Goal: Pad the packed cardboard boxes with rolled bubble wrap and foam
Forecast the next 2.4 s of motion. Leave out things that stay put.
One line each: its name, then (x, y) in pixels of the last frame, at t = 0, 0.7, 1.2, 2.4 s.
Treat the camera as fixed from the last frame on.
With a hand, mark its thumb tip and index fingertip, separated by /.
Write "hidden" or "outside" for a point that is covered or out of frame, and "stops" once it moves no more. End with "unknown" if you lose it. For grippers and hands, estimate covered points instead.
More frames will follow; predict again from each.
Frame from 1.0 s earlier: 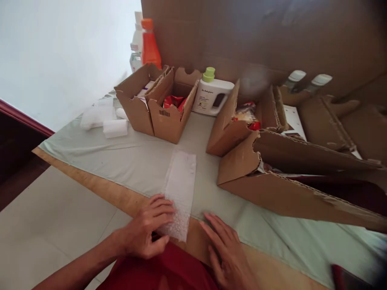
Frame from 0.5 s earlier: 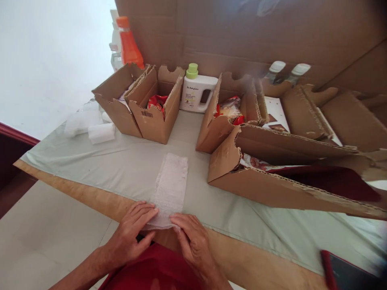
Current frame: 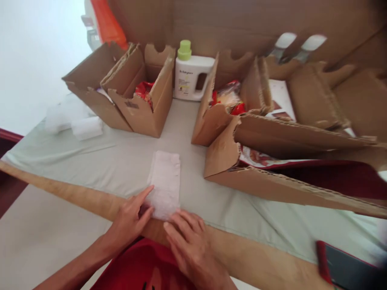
bubble wrap strip: (164, 185) (163, 183) (165, 183) (161, 206)
left hand: (148, 205)/(152, 187) (146, 211)/(156, 205) (151, 204)/(157, 195) (159, 209)/(168, 200)
right hand: (177, 231)/(167, 222) (171, 210)/(163, 206) (172, 207)/(163, 205) (179, 210)/(179, 199)

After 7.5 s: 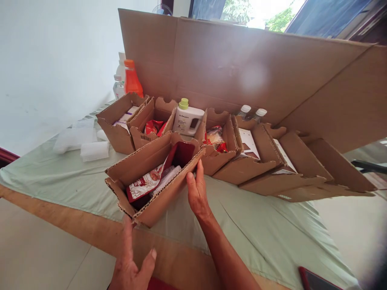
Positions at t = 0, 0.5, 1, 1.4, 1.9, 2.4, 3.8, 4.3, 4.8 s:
cardboard box with maroon and white pouch: (157, 179) (167, 170) (180, 157) (186, 139) stops
cardboard box with red snack bags: (152, 123) (152, 123) (152, 123) (152, 123) (152, 123) (141, 169) hidden (254, 187) (254, 187)
bubble wrap strip: (95, 151) (95, 151) (95, 151) (95, 151) (95, 151) (95, 151) (95, 151) (99, 149) (123, 184)
left hand: (146, 242)/(126, 218) (157, 245)/(146, 213) (176, 233)/(170, 200) (184, 188)/(182, 163) (146, 217)/(155, 208) (102, 202)/(103, 190) (191, 214)/(195, 188) (106, 159)/(100, 145) (110, 174)/(108, 187)
right hand: (189, 173)/(197, 155) (192, 172)/(194, 155) (194, 179)/(189, 167) (198, 175)/(192, 172) (156, 148)/(158, 129) (162, 206)/(152, 201) unknown

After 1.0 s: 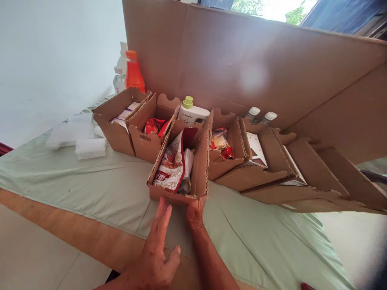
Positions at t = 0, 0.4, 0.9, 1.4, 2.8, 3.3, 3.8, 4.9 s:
cardboard box with maroon and white pouch: (181, 161) (188, 141) stops
cardboard box with red snack bags: (153, 129) (153, 129) (153, 129) (140, 175) hidden (258, 195) stops
bubble wrap strip: (91, 148) (91, 148) (91, 148) (91, 148) (91, 148) (95, 147) (118, 188) (157, 233)
left hand: (173, 243)/(168, 207) (184, 194)/(183, 166) (142, 225)/(151, 215) (95, 207)/(97, 193) (191, 223)/(196, 194) (102, 157)/(96, 142) (103, 178)/(101, 192) (145, 218)/(148, 207)
right hand: (195, 185)/(191, 171) (199, 180)/(193, 176) (155, 150)/(159, 129) (159, 218)/(148, 211) unknown

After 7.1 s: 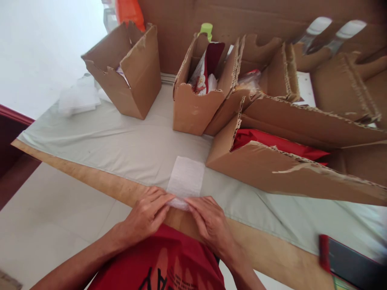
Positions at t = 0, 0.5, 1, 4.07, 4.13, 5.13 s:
cardboard box with red snack bags: (293, 151) (293, 151) (293, 151) (352, 193) (290, 176) (135, 117)
bubble wrap strip: (185, 183) (184, 184) (183, 181) (233, 171) stops
left hand: (165, 204)/(176, 197) (170, 200)/(177, 189) (161, 187)/(163, 175) (229, 206)/(214, 164) (197, 201)/(183, 170) (145, 182)/(127, 161)
right hand: (194, 204)/(182, 200) (194, 204)/(186, 198) (193, 193)/(188, 187) unknown

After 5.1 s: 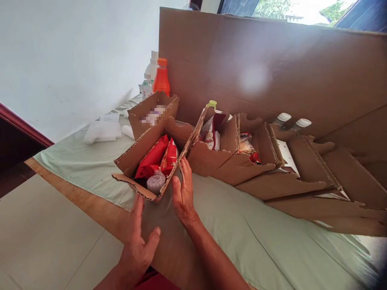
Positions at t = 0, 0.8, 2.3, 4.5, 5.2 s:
cardboard box with red snack bags: (158, 159) (178, 133) stops
cardboard box with white and purple packs: (153, 115) (153, 115) (167, 205) (257, 210) (253, 208)
long bubble wrap strip: (128, 131) (128, 131) (128, 131) (150, 167) (180, 228)
left hand: (154, 223)/(140, 196) (152, 145)/(148, 124) (124, 174)/(135, 167) (157, 189)/(157, 176) (215, 234)/(206, 196)
right hand: (175, 177)/(180, 159) (180, 186)/(179, 176) (185, 247)/(199, 220) (266, 271)/(266, 257) (268, 255)/(271, 242)

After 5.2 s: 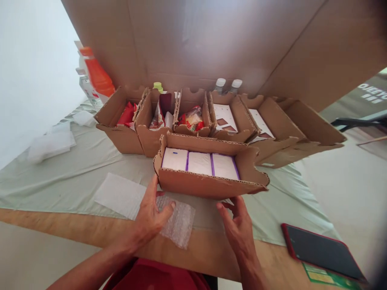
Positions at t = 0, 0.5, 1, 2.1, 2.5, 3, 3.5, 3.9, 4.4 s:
cardboard box with white and purple packs: (206, 169) (215, 170) (213, 164) stops
long bubble wrap strip: (142, 208) (142, 208) (142, 203) (148, 211) (147, 217) (141, 217) (142, 203) (141, 199) (140, 201)
left hand: (172, 201)/(161, 172) (179, 202)/(168, 173) (117, 183)/(112, 171) (148, 255)/(153, 249) (146, 268)/(148, 261) (99, 266)/(117, 248) (123, 248)/(129, 232) (127, 234)/(118, 211) (126, 230)/(131, 225)
right hand: (219, 201)/(225, 191) (226, 200)/(232, 187) (175, 227)/(171, 213) (168, 235)/(159, 224) (134, 182)/(137, 168) (171, 253)/(155, 239) (153, 246)/(147, 237) (153, 248)/(144, 238) (151, 232)/(144, 225)

